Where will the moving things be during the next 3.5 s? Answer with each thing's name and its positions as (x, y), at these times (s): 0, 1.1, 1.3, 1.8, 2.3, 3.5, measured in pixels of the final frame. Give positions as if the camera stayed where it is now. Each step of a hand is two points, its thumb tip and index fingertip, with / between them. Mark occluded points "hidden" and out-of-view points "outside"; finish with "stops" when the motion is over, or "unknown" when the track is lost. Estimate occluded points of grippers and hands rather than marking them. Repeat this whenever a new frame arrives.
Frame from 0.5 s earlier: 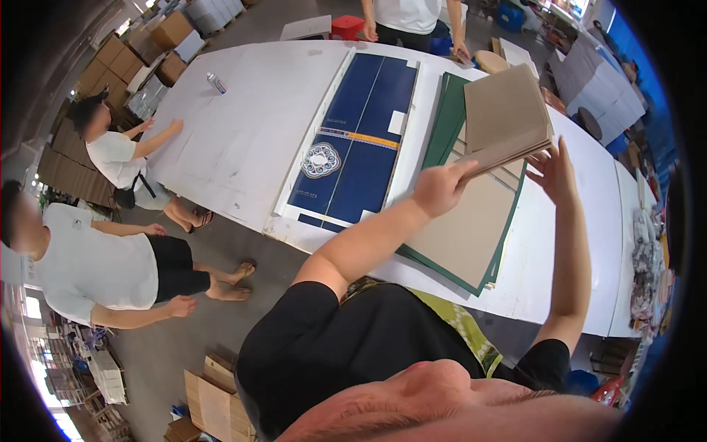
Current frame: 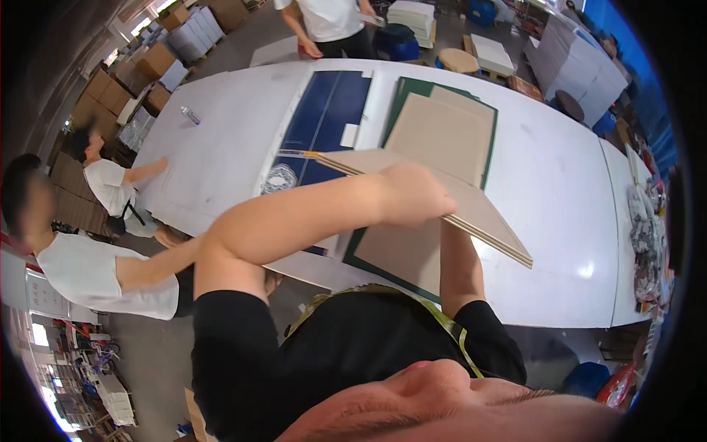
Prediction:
folding tan cardboard covers with gold face: (442, 199) (570, 145) (551, 126) (522, 176) (441, 185) (428, 178)
left hand: (429, 208)/(443, 207) (643, 202)/(648, 156) unknown
right hand: (467, 185)/(454, 169) (507, 170)/(496, 160) (530, 168)/(519, 155) (603, 176)/(590, 158) (498, 158)/(502, 165) (468, 160)/(471, 153)

